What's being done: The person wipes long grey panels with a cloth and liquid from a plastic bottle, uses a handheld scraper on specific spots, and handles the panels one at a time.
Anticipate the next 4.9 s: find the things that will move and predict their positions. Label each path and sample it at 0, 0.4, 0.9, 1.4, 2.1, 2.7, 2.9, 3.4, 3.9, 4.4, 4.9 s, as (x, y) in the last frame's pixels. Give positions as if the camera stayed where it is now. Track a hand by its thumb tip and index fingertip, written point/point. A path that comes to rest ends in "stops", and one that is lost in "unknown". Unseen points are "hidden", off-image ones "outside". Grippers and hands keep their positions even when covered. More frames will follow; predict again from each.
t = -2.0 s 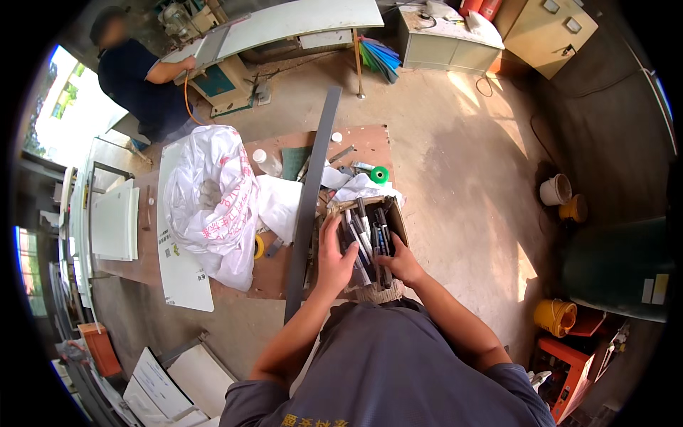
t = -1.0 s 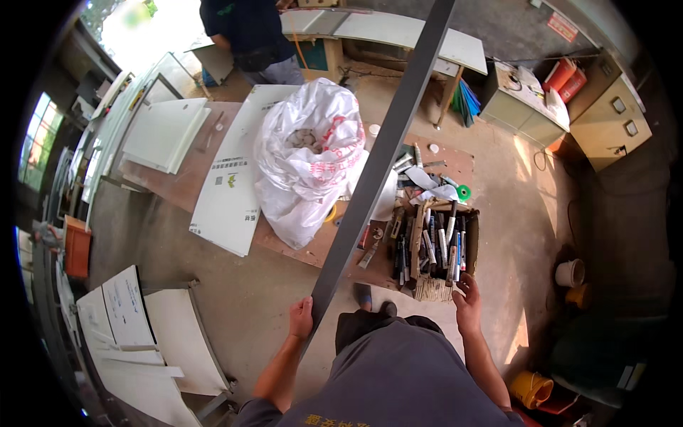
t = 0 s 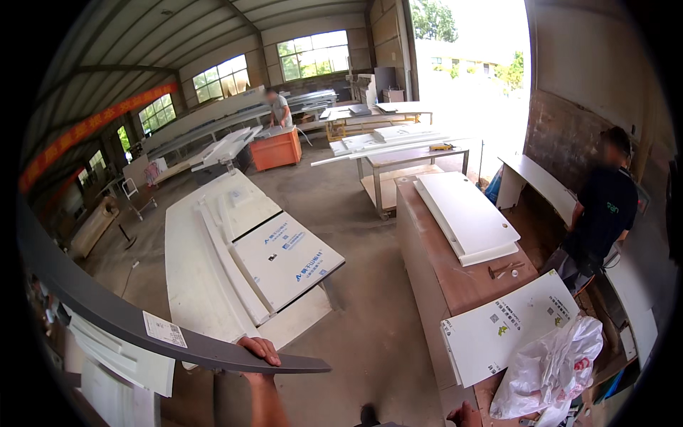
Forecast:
long grey panel: (91, 299) (151, 224) (247, 138) (271, 113) (246, 106) (250, 94) (263, 99) (308, 115) (312, 115) (312, 96) (294, 84)
left hand: (242, 359)/(259, 352) (247, 259)/(258, 263) (271, 188)/(269, 193) (280, 143)/(281, 149) (251, 140)/(255, 143) (254, 126)/(258, 132) (257, 133)/(258, 138) (277, 131)/(276, 135) (298, 117)/(297, 121) (297, 109)/(296, 112) (298, 96)/(297, 98)
right hand: (460, 405)/(451, 415) (429, 328)/(421, 334) (407, 225)/(404, 228) (382, 186)/(379, 190) (320, 161)/(318, 164) (309, 160)/(308, 162) (302, 149)/(301, 152) (296, 116)/(295, 119) (317, 113)/(316, 115) (313, 108)/(313, 109) (319, 109)/(320, 109)

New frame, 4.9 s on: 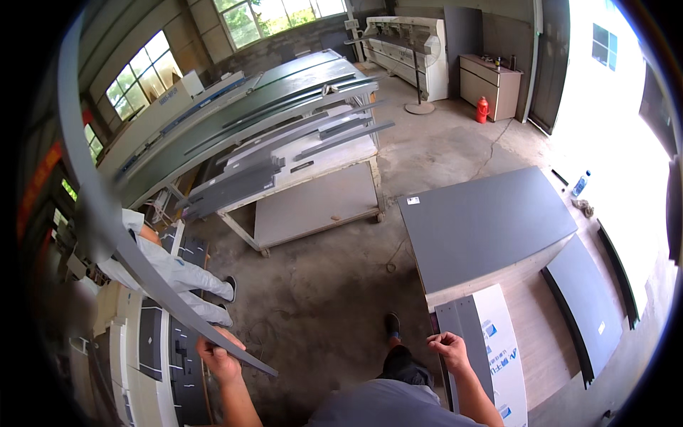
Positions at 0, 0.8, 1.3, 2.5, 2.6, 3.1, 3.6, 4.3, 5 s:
long grey panel: (101, 219) (251, 80) (337, 72) (361, 68) (358, 84) hidden hidden hidden hidden
crumpled white cloth: (330, 90) (330, 90) (330, 90) (321, 84) (322, 88) (401, 47) (471, 49) (491, 67) (519, 97)
left hand: (220, 351)/(221, 334) (315, 95)/(317, 102) (384, 86)/(386, 88) (329, 96)/(324, 96) (328, 98)/(320, 97) (404, 55)/(400, 57) (465, 46)/(471, 51) (487, 71)/(488, 68) (523, 102)/(526, 104)
right hand: (429, 344)/(435, 344) (358, 151)/(363, 138) (416, 124)/(418, 115) (403, 65)/(401, 64) (395, 78)/(393, 76) (404, 60)/(397, 55) (464, 58)/(467, 59) (483, 74)/(489, 77) (517, 106)/(519, 110)

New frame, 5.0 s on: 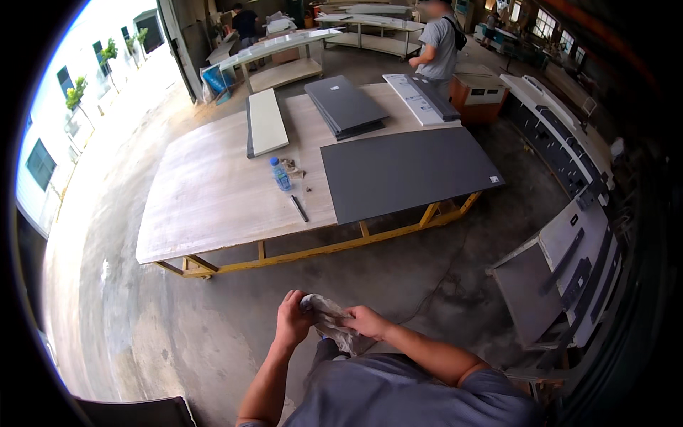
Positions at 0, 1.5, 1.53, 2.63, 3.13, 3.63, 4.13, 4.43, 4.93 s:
crumpled white cloth: (331, 318) (282, 148) (282, 148) (553, 378) (589, 413) outside hidden (582, 417) (591, 405)
clear plastic bottle with blue label: (281, 175) (290, 178) (295, 179) (522, 369) (558, 396) (559, 425) outside outside (574, 412)
blue bottle cap: (274, 161) (295, 161) (300, 162) (550, 372) (586, 408) (575, 425) stops
left hand: (319, 315)/(316, 301) (296, 188)/(293, 175) (300, 189)/(297, 175) (514, 375)/(532, 369) (554, 402)/(566, 395) outside/(569, 420) outside outside/(573, 422) (575, 417)/(584, 404)
right hand: (336, 316)/(330, 313) (290, 164)/(302, 163) (294, 165)/(305, 163) (544, 379)/(548, 377) (581, 416)/(589, 407) (574, 425)/(577, 426) unknown

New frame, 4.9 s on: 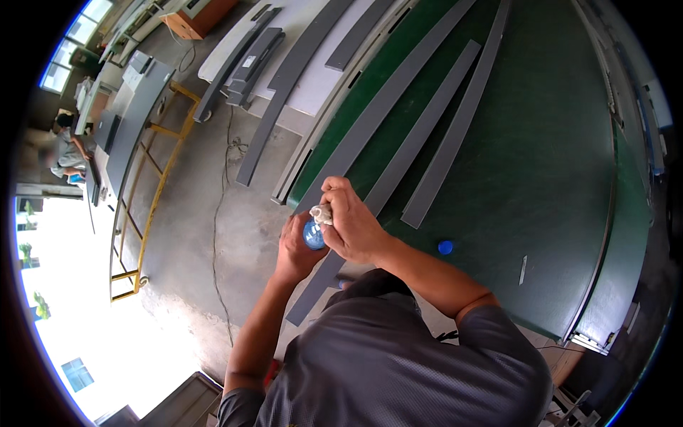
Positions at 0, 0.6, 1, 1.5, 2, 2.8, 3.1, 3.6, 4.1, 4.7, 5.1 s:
crumpled white cloth: (322, 215) (398, 153) (353, 224) (382, 175) (309, 294) (292, 316) (304, 296) (384, 167) (461, 53) (490, 96) (537, 235)
clear plastic bottle with blue label: (315, 234) (284, 249) (260, 271) (250, 294) (232, 321) (218, 349) (224, 347) (252, 300) (306, 204) (420, 148) (507, 173)
left hand: (328, 245)/(314, 214) (303, 258)/(275, 235) (282, 274)/(251, 257) (272, 296)/(238, 278) (253, 322)/(220, 304) (237, 349)/(205, 335) (242, 347)/(209, 332) (273, 306)/(235, 280) (328, 215)/(296, 187) (428, 176)/(416, 129) (500, 190)/(508, 158)
right hand: (324, 226)/(323, 200) (395, 162)/(394, 143) (374, 213)/(371, 211) (394, 183)/(390, 175) (328, 291)/(322, 286) (312, 312)/(306, 309) (322, 297)/(315, 293) (396, 174)/(391, 168) (465, 61)/(464, 58) (495, 105)/(498, 94) (540, 243)/(540, 233)

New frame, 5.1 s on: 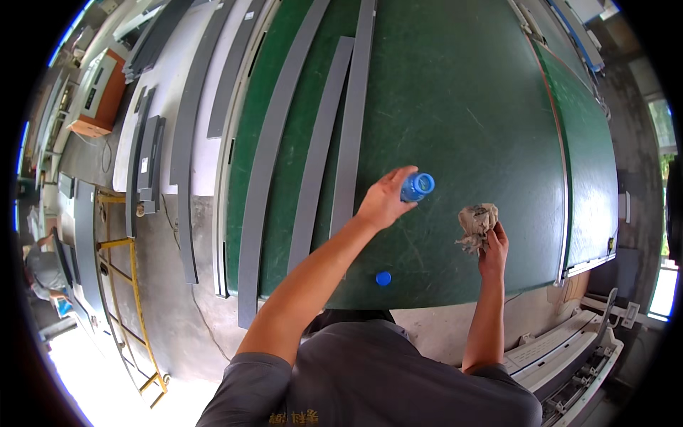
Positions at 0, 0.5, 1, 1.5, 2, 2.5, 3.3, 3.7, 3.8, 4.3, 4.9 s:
long grey panel: (314, 171) (314, 171) (307, 155) (278, 184) stops
long grey panel with pale edge: (353, 112) (353, 112) (353, 112) (353, 112) (352, 127) (298, 228) (280, 262) (294, 264) (300, 273) (310, 260) (321, 180)
crumpled white cloth: (477, 226) (404, 279) (365, 255) (402, 209) (333, 194) (203, 394) (243, 381) (237, 397) (228, 403) (257, 211) (331, 49)
left hand: (415, 203)/(413, 166) (315, 282)/(300, 258) (302, 292)/(280, 276) (344, 245)/(317, 214) (343, 268)/(323, 247) (305, 344)/(287, 328) (290, 336)/(293, 322) (301, 347)/(300, 340) (300, 378)/(297, 370) (283, 375)/(280, 372) (266, 325)/(262, 326)
right hand: (486, 227)/(483, 215) (404, 264)/(398, 254) (356, 230)/(349, 219) (362, 230)/(360, 216) (339, 206)/(336, 184) (310, 226)/(306, 195) (304, 329)/(287, 309) (299, 307)/(297, 292) (299, 292)/(293, 268) (322, 146)/(342, 121) (354, 57)/(377, 44)

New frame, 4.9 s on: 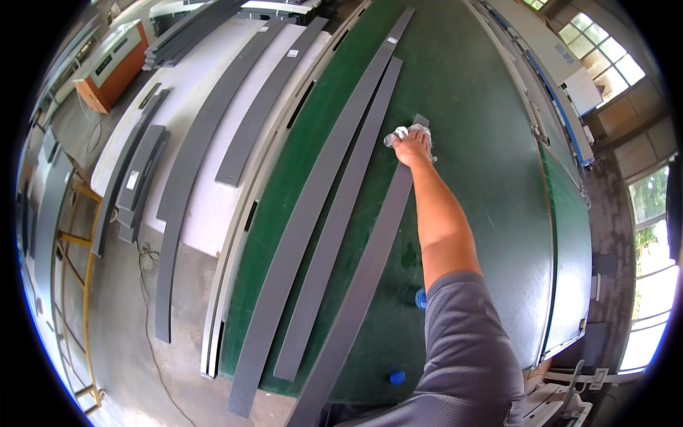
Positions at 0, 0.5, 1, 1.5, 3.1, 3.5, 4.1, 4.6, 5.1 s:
long grey panel with pale edge: (363, 283) (365, 271) (296, 349) (298, 305) (334, 222) (344, 200) (353, 146) (338, 161) (286, 180)
longer grey panel with white label: (309, 203) (309, 203) (309, 203) (309, 203) (309, 203) (314, 189) (332, 135) (317, 154) (268, 173)
crumpled white cloth: (410, 139) (402, 119) (529, 296) (529, 296) (337, 300) (337, 290) (335, 254) (366, 208) (232, 356)
left hand: (252, 405)/(243, 402) (250, 401)/(240, 400) (227, 413)/(216, 403) (228, 415)/(214, 402) (269, 400)/(270, 399) (268, 398)/(229, 376) (276, 367)/(236, 344) (291, 329)/(257, 286) (235, 357)/(238, 346)
right hand: (392, 137)/(415, 129) (400, 121)/(413, 114) (349, 228)/(365, 219) (335, 201)/(334, 198) (293, 315)/(312, 300) (298, 303)/(308, 304) (294, 263)/(307, 250) (324, 204)/(333, 210) (278, 348)/(269, 325)

